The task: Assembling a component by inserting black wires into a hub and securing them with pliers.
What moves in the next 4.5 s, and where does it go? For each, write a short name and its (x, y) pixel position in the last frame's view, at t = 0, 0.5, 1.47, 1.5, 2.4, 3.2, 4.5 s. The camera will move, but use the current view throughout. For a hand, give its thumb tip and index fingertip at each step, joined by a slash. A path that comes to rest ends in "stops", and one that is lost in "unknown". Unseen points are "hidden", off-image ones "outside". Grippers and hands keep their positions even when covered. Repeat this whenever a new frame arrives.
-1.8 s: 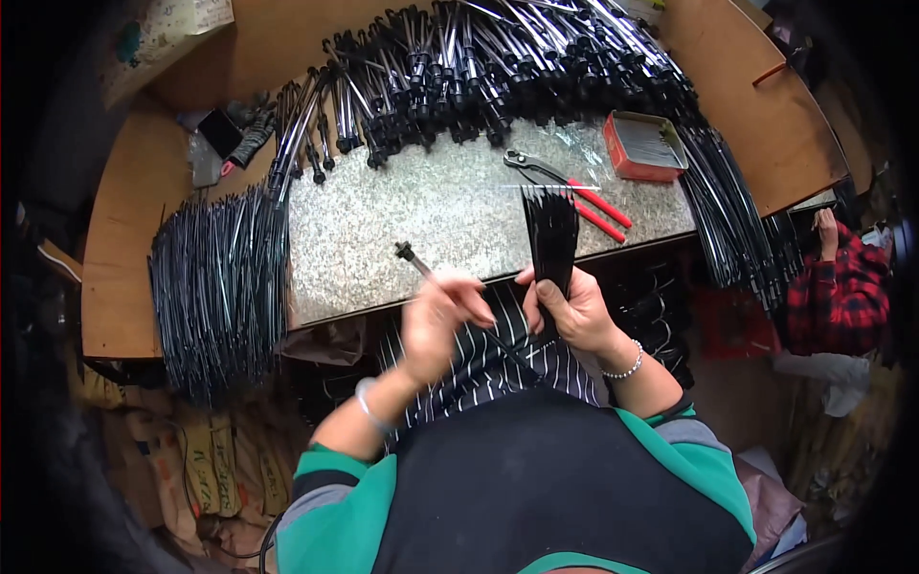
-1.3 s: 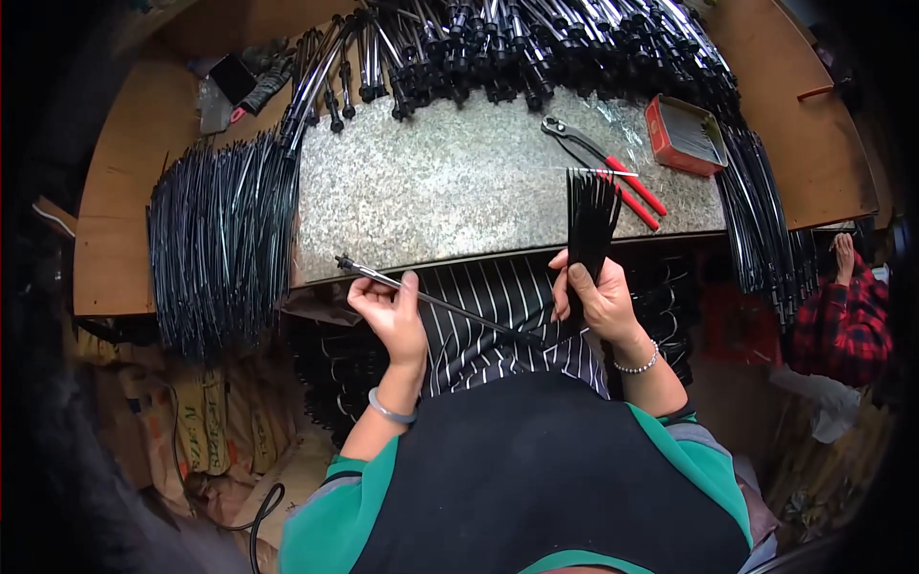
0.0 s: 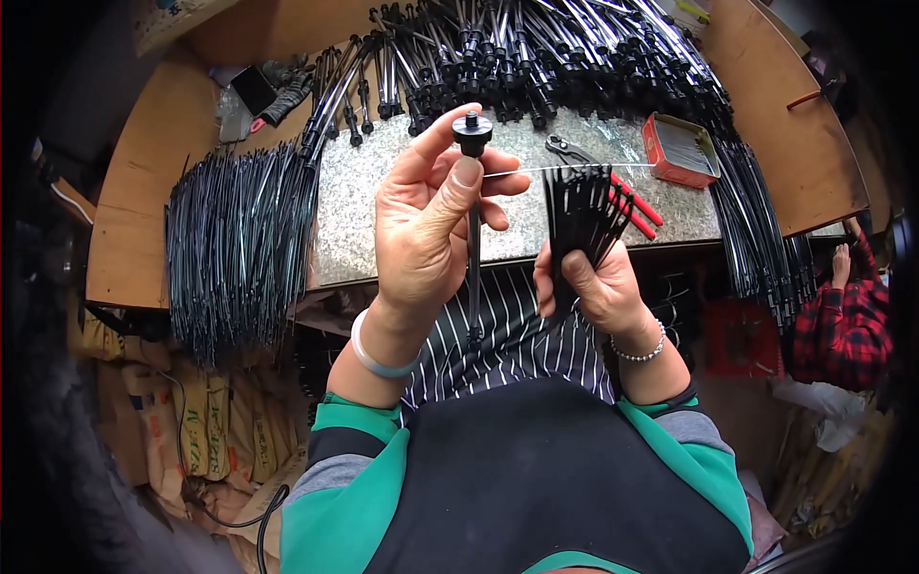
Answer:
umbrella shaft with black hub: (474, 230) (499, 237) (513, 242) (514, 242) (519, 248) (518, 250) (516, 238)
bundle of black umbrella ribs: (582, 230) (554, 217) (540, 218) (541, 218) (543, 230) (540, 232) (530, 221)
left hand: (457, 163)/(462, 100) (489, 174)/(480, 107) (492, 167)/(505, 128) (491, 168)/(507, 129) (495, 180)/(522, 143) (487, 179)/(524, 147) (506, 156)/(528, 146)
right hand: (575, 256)/(545, 263) (547, 255)/(514, 257) (524, 236)/(508, 214) (524, 237)/(509, 214) (525, 254)/(506, 224) (530, 256)/(508, 216) (524, 230)/(513, 204)

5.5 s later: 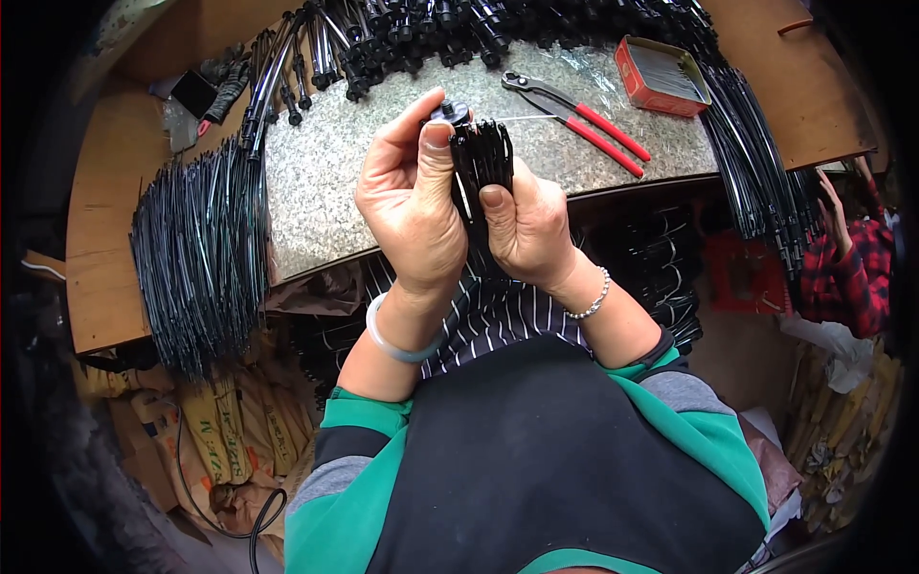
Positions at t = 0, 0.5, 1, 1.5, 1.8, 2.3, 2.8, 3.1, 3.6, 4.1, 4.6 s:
bundle of black umbrella ribs: (481, 184) (479, 186) (483, 193) (478, 195) (483, 196) (477, 198) (476, 193) (471, 198) (473, 204) (468, 206) (463, 208)
right hand: (477, 184)/(470, 163) (470, 192)/(466, 165) (473, 196)/(463, 164) (475, 198)/(466, 174) (480, 193)/(471, 174) (470, 196)/(459, 177) (467, 203)/(497, 154) (476, 205)/(489, 172) (490, 190)/(490, 169) (485, 195)/(489, 174) (486, 200)/(488, 191)

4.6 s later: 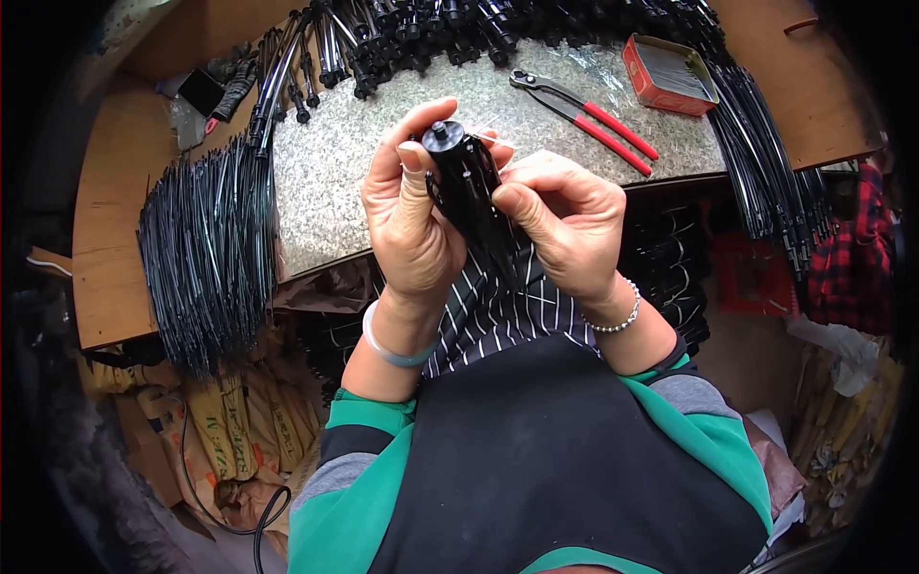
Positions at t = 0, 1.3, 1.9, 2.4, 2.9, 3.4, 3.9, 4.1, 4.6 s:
umbrella shaft with black hub: (471, 204) (456, 235) (390, 234) (389, 207) (392, 208) (403, 222) (401, 231) (406, 225) (422, 220)
bundle of black umbrella ribs: (471, 204) (455, 243) (388, 238) (389, 210) (391, 211) (402, 224) (401, 234) (405, 228) (421, 223)
red-handled pliers: (584, 116) (584, 116) (584, 116) (550, 192) (520, 202) (521, 232) (531, 262) (518, 231) (545, 210)
left hand: (395, 154)/(445, 101) (513, 210)/(488, 166) (428, 184)/(433, 163) (425, 167)/(428, 150) (424, 168)/(427, 148) (445, 187)/(448, 166) (454, 199)/(449, 162) (451, 191)/(451, 166) (464, 185)/(464, 159)
right hand: (495, 197)/(497, 188) (467, 255)/(490, 194) (610, 130)/(624, 119) (609, 261)/(601, 235) (593, 257)/(601, 223) (574, 273)/(557, 218) (596, 357)/(555, 309) (559, 291)/(532, 199) (598, 238)/(594, 222)

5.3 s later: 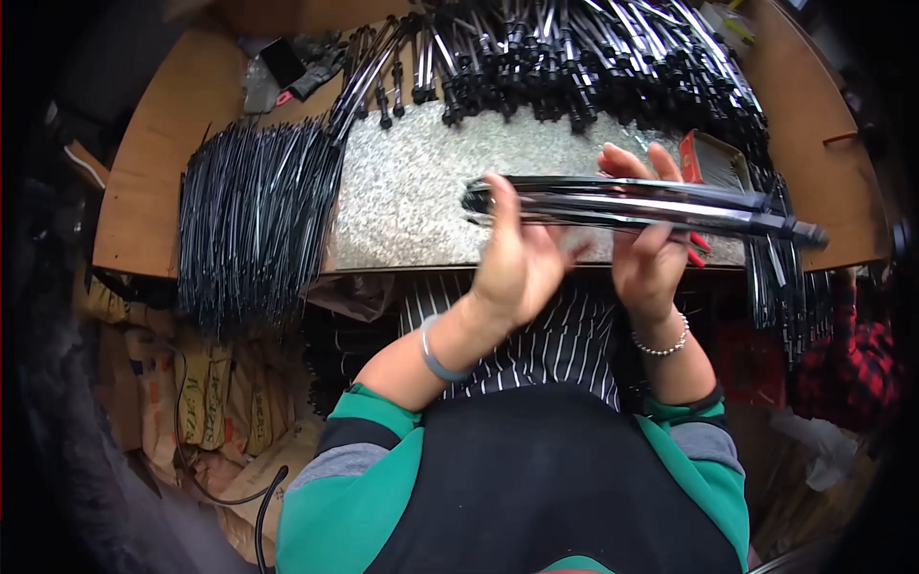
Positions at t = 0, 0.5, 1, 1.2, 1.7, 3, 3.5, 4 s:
umbrella shaft with black hub: (643, 212) (582, 111) (616, 115) (634, 124) (611, 138) (593, 140) (598, 145) (601, 145)
bundle of black umbrella ribs: (617, 204) (583, 151) (609, 163) (624, 178) (604, 184) (615, 189) (616, 192) (608, 193)
left hand: (504, 170)/(559, 177) (593, 145)/(529, 66) (614, 138)/(611, 68) (643, 137)/(637, 48) (643, 125)/(643, 51) (625, 158)/(607, 97) (628, 176)/(602, 103) (630, 171)/(591, 108)
right hand: (649, 204)/(652, 146) (561, 190)/(549, 141) (596, 219)/(669, 149) (686, 176)/(669, 106) (611, 171)/(627, 142) (612, 210)/(627, 193) (609, 213)/(620, 175) (594, 208)/(624, 169)

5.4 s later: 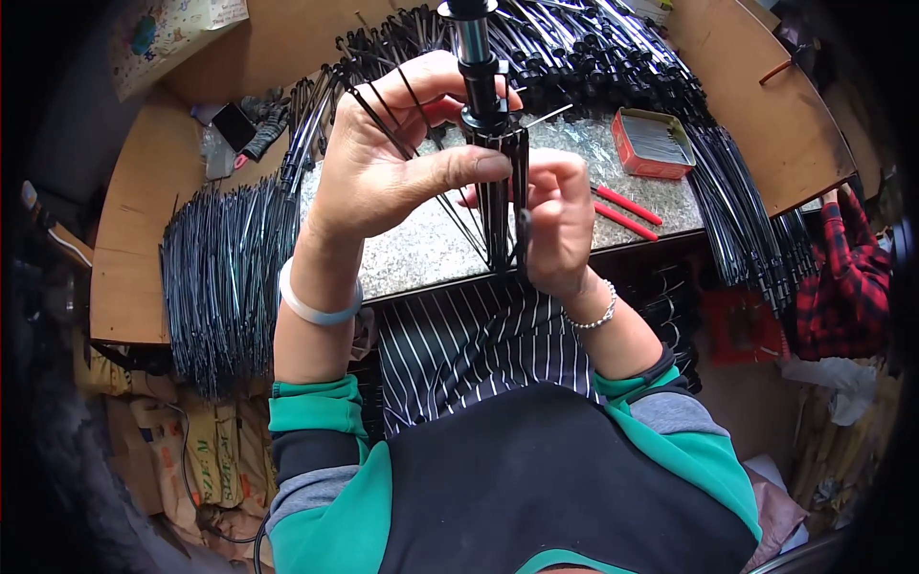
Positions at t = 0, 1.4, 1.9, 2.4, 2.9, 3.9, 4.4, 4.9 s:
umbrella shaft with black hub: (490, 143) (475, 135) (456, 147) (420, 247) (424, 276) (419, 245) (425, 260) (428, 260)
bundle of black umbrella ribs: (492, 194) (480, 169) (465, 175) (429, 261) (428, 284) (419, 257) (424, 269) (428, 272)
red-handled pliers: (597, 201) (597, 201) (597, 201) (597, 201) (597, 201) (518, 275) (520, 306) (528, 296)
left hand: (497, 168)/(504, 96) (516, 137)/(496, 64) (504, 137)/(466, 68) (494, 228)/(506, 202) (466, 256)/(473, 219) (453, 236)/(463, 213) (464, 254)/(479, 225) (471, 263)/(481, 233)
right hand: (511, 201)/(502, 158) (491, 202)/(501, 182) (483, 219)/(501, 189) (486, 333)/(504, 242) (551, 243)/(552, 269) (566, 329)/(568, 309) (559, 386)/(548, 338) (561, 341)/(547, 299)

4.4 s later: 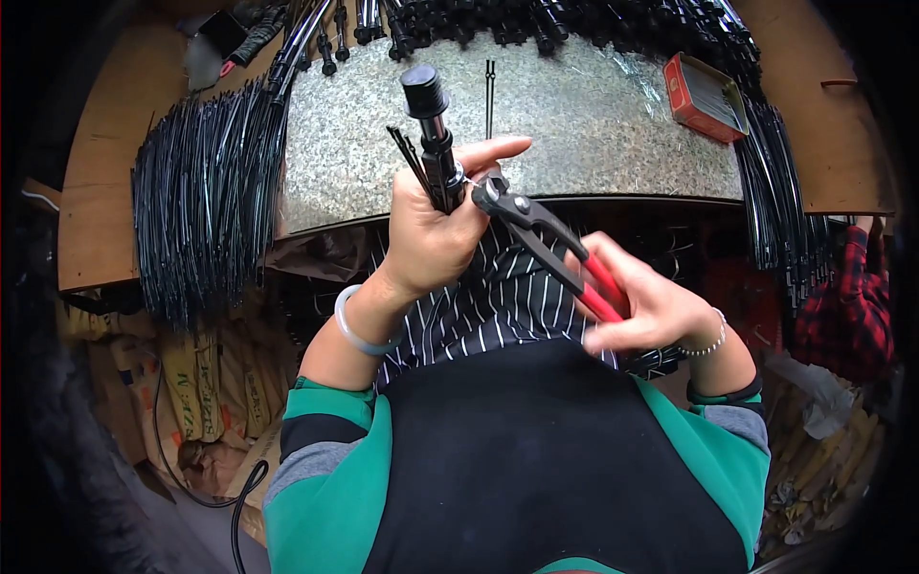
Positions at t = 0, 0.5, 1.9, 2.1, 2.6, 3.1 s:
umbrella shaft with black hub: (444, 175) (448, 176) (557, 293) (596, 231) (785, 187) (769, 169)
bundle of black umbrella ribs: (441, 187) (446, 190) (532, 277) (589, 214) (785, 187) (769, 169)
red-handled pliers: (553, 247) (562, 235) (641, 127) stops
left hand: (496, 172)/(517, 140) (505, 186)/(518, 151) (567, 311)/(646, 262) (600, 396)/(653, 383) (376, 268)/(374, 265) (371, 252)/(362, 239)
right hand: (584, 348)/(577, 289) (591, 295)/(583, 243) (567, 203)/(538, 213) (636, 231)/(572, 187) (800, 205)/(801, 176) (788, 229)/(792, 210)

